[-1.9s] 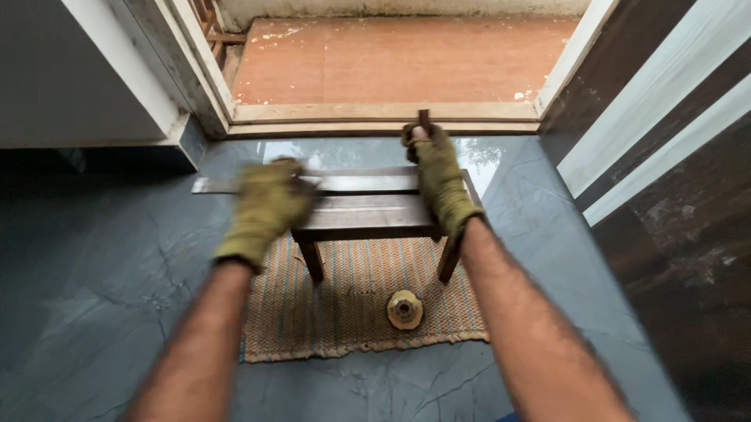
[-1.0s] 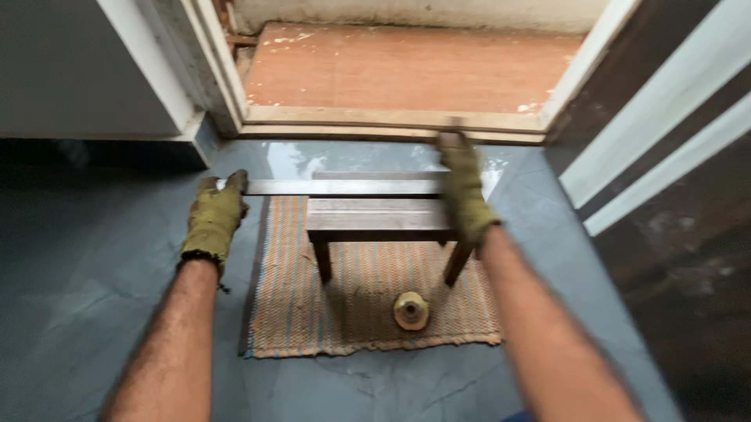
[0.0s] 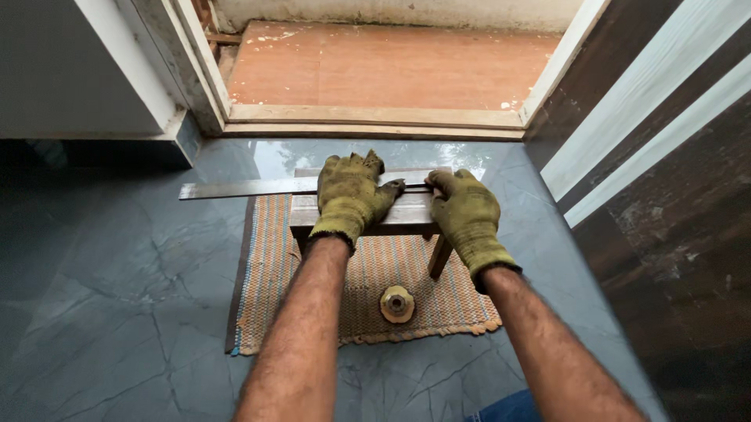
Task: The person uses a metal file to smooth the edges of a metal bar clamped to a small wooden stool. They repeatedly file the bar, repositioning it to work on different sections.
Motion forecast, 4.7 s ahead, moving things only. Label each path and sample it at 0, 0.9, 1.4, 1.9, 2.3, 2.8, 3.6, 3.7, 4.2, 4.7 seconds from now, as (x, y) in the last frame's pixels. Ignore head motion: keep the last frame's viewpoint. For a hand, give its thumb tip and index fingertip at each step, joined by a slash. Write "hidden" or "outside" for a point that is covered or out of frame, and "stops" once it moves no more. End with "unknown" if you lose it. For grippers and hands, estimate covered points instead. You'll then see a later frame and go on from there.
rusty brown hand file: (432, 183) (436, 181) (432, 168) (440, 170) (439, 168) (428, 176) (426, 161) (425, 172) (433, 162) (427, 169)
left hand: (404, 188)/(375, 167) (407, 185)/(373, 170) (404, 184)/(373, 164) (403, 186)/(373, 168) (409, 186)/(377, 162) (404, 185)/(391, 169) stops
right hand: (437, 190)/(434, 178) (433, 186)/(430, 177) (440, 164)/(447, 159) (444, 181)/(449, 163) (439, 181)/(446, 165) (428, 177)/(434, 171) (428, 174)/(432, 177) (430, 166)/(434, 168) (432, 176)/(433, 172) (436, 181)/(430, 154)

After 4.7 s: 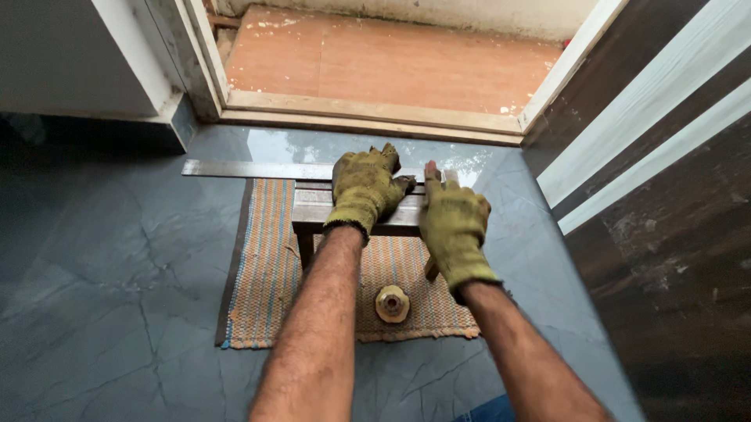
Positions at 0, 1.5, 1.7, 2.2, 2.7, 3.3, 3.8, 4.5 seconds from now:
rusty brown hand file: (431, 173) (437, 173) (433, 164) (433, 174) (435, 170) (478, 154) (431, 164) (434, 180)
right hand: (438, 186)/(434, 158) (435, 187)/(441, 165) (430, 179)/(434, 166) (429, 186)/(434, 163) (433, 186)/(433, 168) (477, 159)/(473, 152) (428, 183)/(428, 160) (436, 193)/(441, 181)

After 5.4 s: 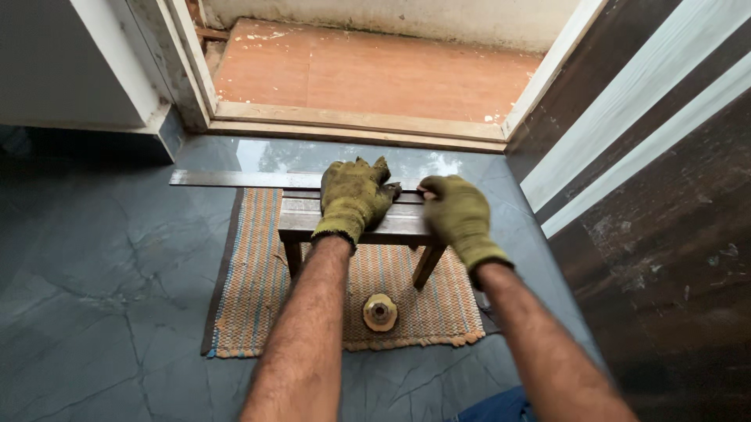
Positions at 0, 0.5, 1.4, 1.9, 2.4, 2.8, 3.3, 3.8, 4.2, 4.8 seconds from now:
rusty brown hand file: (424, 190) (432, 186) (441, 163) (425, 175) (421, 184) (430, 188) (426, 187) (428, 183) (401, 193) (386, 188)
left hand: (403, 191)/(385, 175) (403, 192)/(385, 172) (405, 185)/(382, 173) (405, 183)/(383, 174) (405, 184)/(383, 172) (406, 187)/(384, 171) (406, 185)/(385, 173) (403, 183)/(383, 172) (393, 185)/(380, 183) (378, 186)/(367, 178)
right hand: (426, 195)/(423, 187) (431, 185)/(431, 179) (441, 165)/(448, 157) (429, 199)/(424, 181) (425, 200)/(424, 192) (434, 205)/(428, 190) (431, 200)/(422, 190) (426, 201)/(416, 185) (407, 203)/(404, 196) (396, 201)/(397, 198)

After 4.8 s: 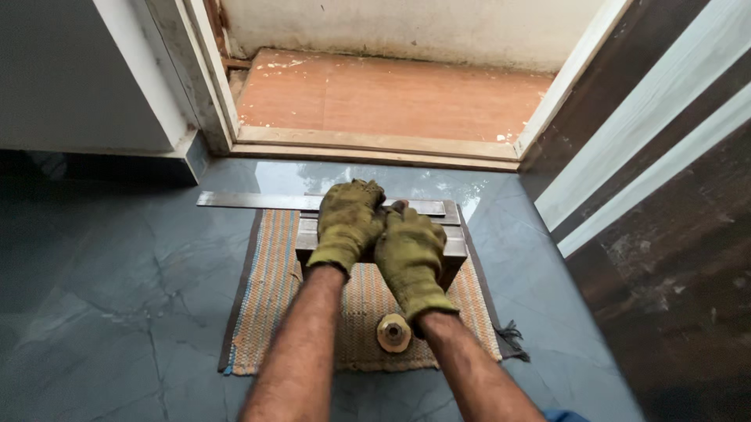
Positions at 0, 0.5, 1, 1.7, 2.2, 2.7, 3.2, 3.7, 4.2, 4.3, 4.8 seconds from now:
rusty brown hand file: (399, 207) (394, 204) (443, 197) (434, 193) (472, 186) (433, 194) (434, 190) (431, 195) (434, 186) (431, 192) (431, 195)
left hand: (391, 206)/(380, 198) (385, 210)/(364, 205) (383, 206)/(371, 194) (373, 205)/(370, 200) (398, 212)/(375, 191) (426, 209)/(411, 188) (422, 209)/(409, 197) (422, 209)/(409, 192) (420, 209)/(407, 198) (417, 208)/(406, 195) (421, 206)/(408, 189)
right hand: (409, 220)/(410, 217) (425, 219)/(422, 200) (442, 215)/(434, 208) (439, 211)/(433, 192) (470, 193)/(483, 178) (440, 205)/(443, 191) (436, 198)/(441, 189) (434, 198)/(441, 191) (430, 185)/(438, 194) (431, 196)/(435, 198) (433, 205)/(437, 194)

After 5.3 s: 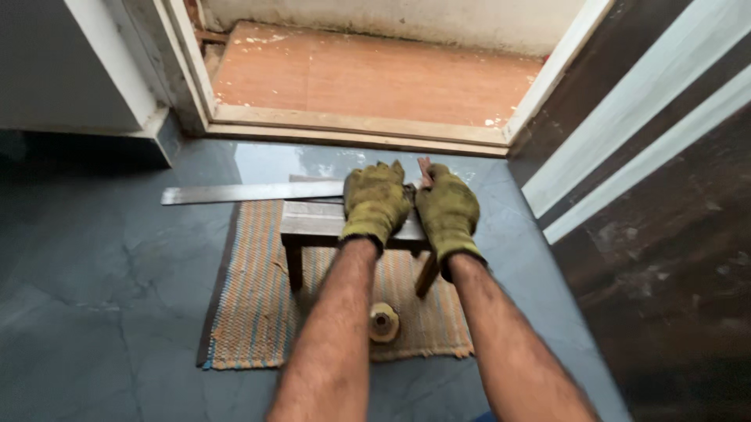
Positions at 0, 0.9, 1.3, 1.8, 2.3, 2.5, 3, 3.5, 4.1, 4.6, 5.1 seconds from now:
rusty brown hand file: (425, 171) (425, 165) (430, 173) (452, 177) (422, 185) (423, 181) (426, 181) (427, 175) (428, 188) (425, 179) (425, 177)
left hand: (410, 188)/(396, 176) (406, 187)/(397, 187) (413, 190)/(401, 186) (404, 196)/(381, 182) (379, 195)/(347, 186) (383, 192)/(368, 180) (413, 193)/(387, 170) (411, 196)/(387, 176) stops
right hand: (426, 184)/(434, 171) (422, 170)/(428, 180) (429, 181)/(428, 182) (452, 193)/(453, 181) (422, 190)/(428, 175) (427, 193)/(428, 180) (433, 186)/(437, 177) (427, 193)/(423, 172) (429, 209)/(429, 179) (424, 196)/(422, 173) (426, 189)/(420, 169)

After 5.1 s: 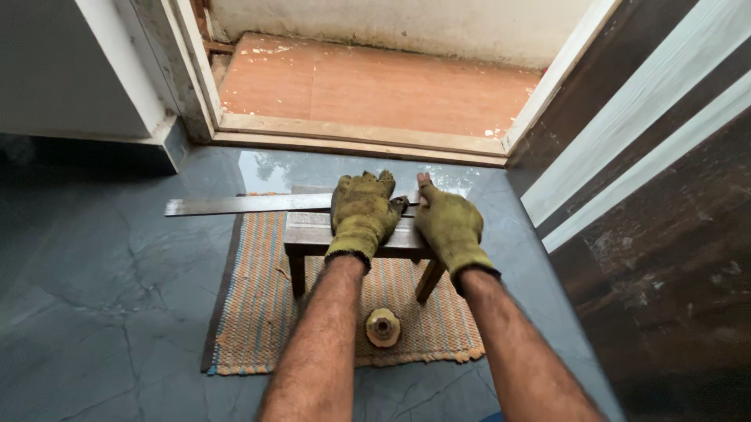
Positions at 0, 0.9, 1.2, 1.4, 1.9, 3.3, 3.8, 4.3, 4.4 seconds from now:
rusty brown hand file: (424, 182) (450, 177) (439, 188) (441, 187) (437, 188) (433, 196) (439, 190) (422, 183) (428, 191)
right hand: (424, 194)/(418, 173) (449, 191)/(454, 176) (446, 195)/(442, 180) (446, 195)/(445, 180) (441, 198)/(443, 180) (435, 215)/(434, 188) (444, 200)/(444, 183) (431, 203)/(423, 182) (425, 211)/(426, 185)

